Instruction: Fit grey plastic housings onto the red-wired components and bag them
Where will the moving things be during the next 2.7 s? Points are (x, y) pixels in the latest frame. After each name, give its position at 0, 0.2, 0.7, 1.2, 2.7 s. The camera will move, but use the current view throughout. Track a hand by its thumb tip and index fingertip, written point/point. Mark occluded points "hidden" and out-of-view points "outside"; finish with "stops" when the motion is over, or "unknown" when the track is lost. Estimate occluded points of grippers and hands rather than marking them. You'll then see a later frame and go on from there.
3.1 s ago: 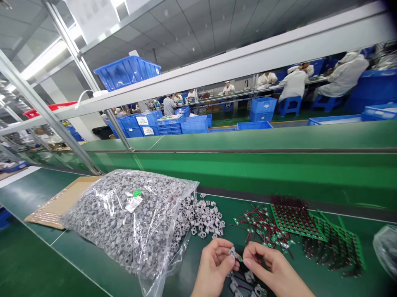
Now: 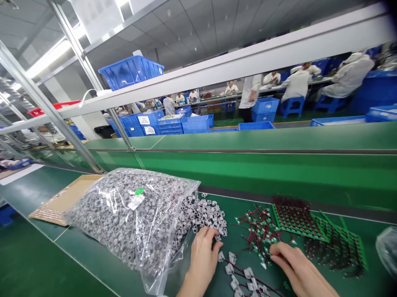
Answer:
grey plastic housing: (217, 237) (220, 239) (236, 253) (239, 257) (228, 263)
red-wired green component: (269, 252) (258, 251) (241, 250) (242, 259) (231, 266)
left hand: (216, 243)/(220, 237) (221, 245)/(225, 233) (242, 260)/(242, 247) (243, 257)/(243, 252) (226, 260)/(231, 260)
right hand: (272, 256)/(274, 264) (258, 251)/(262, 261) (241, 248)/(247, 262) (241, 257)/(250, 267) (251, 286)/(242, 250)

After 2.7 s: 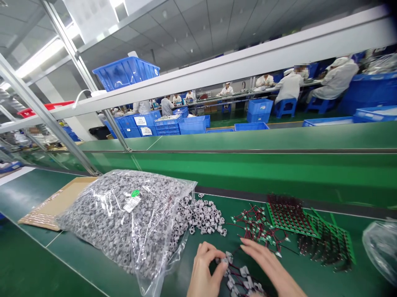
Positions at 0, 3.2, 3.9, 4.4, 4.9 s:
grey plastic housing: hidden (213, 233) (233, 256) (226, 257) (231, 258)
red-wired green component: hidden hidden (238, 253) (237, 255) (238, 264)
left hand: (222, 259)/(227, 258) (209, 238)/(217, 237) (235, 256)/(235, 250) (235, 256)/(233, 244) (230, 258)/(230, 249)

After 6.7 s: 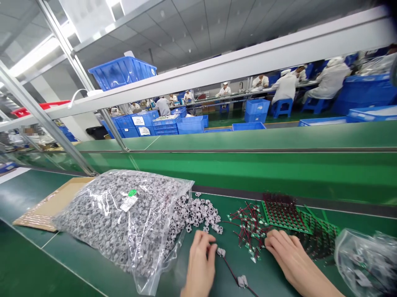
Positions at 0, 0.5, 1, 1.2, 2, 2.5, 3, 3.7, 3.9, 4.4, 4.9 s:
grey plastic housing: hidden (212, 237) (228, 256) (229, 256) (231, 260) (237, 269) (241, 282) stops
red-wired green component: hidden (259, 238) (232, 256) (234, 257) (234, 262) (239, 271) (243, 284) (243, 285) (243, 285) (243, 285) hidden
grey plastic housing: hidden hidden hidden hidden hidden hidden hidden (210, 223) (211, 228) (233, 250) (237, 259)
red-wired green component: hidden hidden hidden hidden hidden hidden hidden (259, 238) (255, 237) (240, 254) (242, 261)
left hand: (212, 245)/(218, 245) (206, 241)/(213, 242) (237, 264)/(235, 255) (230, 256)/(230, 249) (234, 264)/(236, 262) (239, 272)/(241, 269) (249, 282)/(251, 269) (208, 228)/(216, 225) (213, 228)/(218, 225) (239, 262)/(239, 246) (235, 267)/(245, 258)
right hand: (268, 247)/(269, 254) (260, 239)/(264, 251) (228, 249)/(236, 263) (232, 251)/(241, 264) (234, 262)/(241, 270) (239, 270)/(247, 281) (275, 239)/(273, 243) (258, 238)/(261, 247) (254, 236)/(258, 249) (243, 251)/(247, 263) (245, 259)/(251, 269)

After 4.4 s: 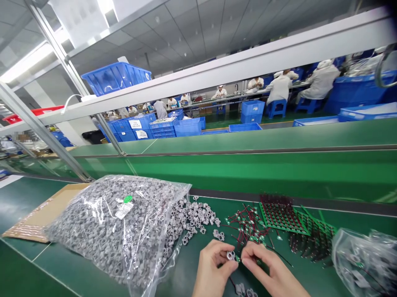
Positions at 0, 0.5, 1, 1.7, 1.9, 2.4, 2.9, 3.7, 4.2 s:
grey plastic housing: (231, 256) (235, 264) (237, 263) (235, 270) (235, 273) (233, 278) stops
red-wired green component: (238, 259) (240, 267) (240, 264) (238, 273) (237, 275) (236, 281) (236, 281) hidden hidden
grey plastic housing: hidden hidden hidden hidden hidden (215, 234) (213, 236) (229, 247) (237, 256)
red-wired green component: hidden hidden hidden hidden hidden hidden (264, 241) (236, 256) (241, 262)
left hand: (237, 267)/(236, 251) (233, 273)/(243, 263) (234, 268)/(244, 262) unknown
right hand: (240, 256)/(246, 268) (243, 264)/(249, 274) (242, 263)/(249, 272) unknown

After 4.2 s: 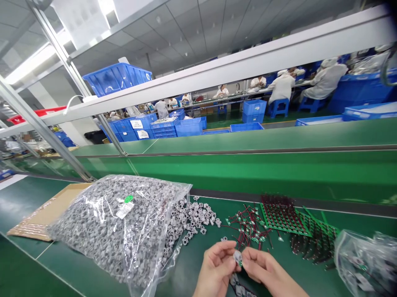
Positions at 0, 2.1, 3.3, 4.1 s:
grey plastic housing: (238, 257) hidden (225, 284) hidden
red-wired green component: (241, 263) hidden (228, 287) hidden
grey plastic housing: (224, 239) (224, 239) (221, 245) (231, 263)
red-wired green component: hidden (255, 260) (239, 254) (236, 267)
right hand: (241, 255)/(250, 273) (258, 257)/(260, 264) (242, 254)/(246, 266) (241, 270)/(240, 274)

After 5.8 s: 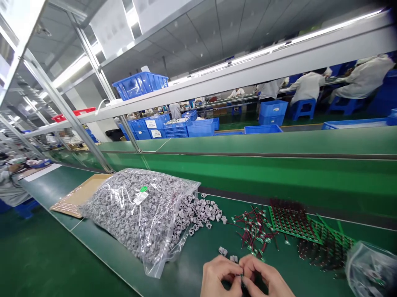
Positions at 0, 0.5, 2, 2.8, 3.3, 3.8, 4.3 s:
grey plastic housing: hidden hidden (226, 227) (237, 236) (239, 240) stops
red-wired green component: hidden hidden (259, 233) (242, 242) (244, 245) stops
left hand: (237, 279)/(246, 274) (239, 274)/(243, 267) (225, 231)/(230, 224) (243, 238)/(243, 231) (243, 243)/(246, 236) (239, 246)/(247, 241) (240, 248)/(245, 242)

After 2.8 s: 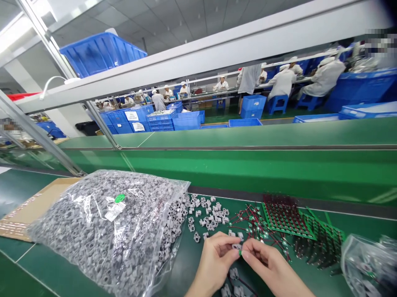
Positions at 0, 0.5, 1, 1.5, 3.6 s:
left hand: (244, 251)/(242, 240) (242, 254)/(244, 244) (238, 257)/(246, 250) (239, 259)/(243, 251) (195, 240)/(200, 233)
right hand: (240, 248)/(247, 262) (241, 247)/(248, 261) (246, 252)/(250, 264) (245, 254)/(248, 266) (279, 264)/(277, 263)

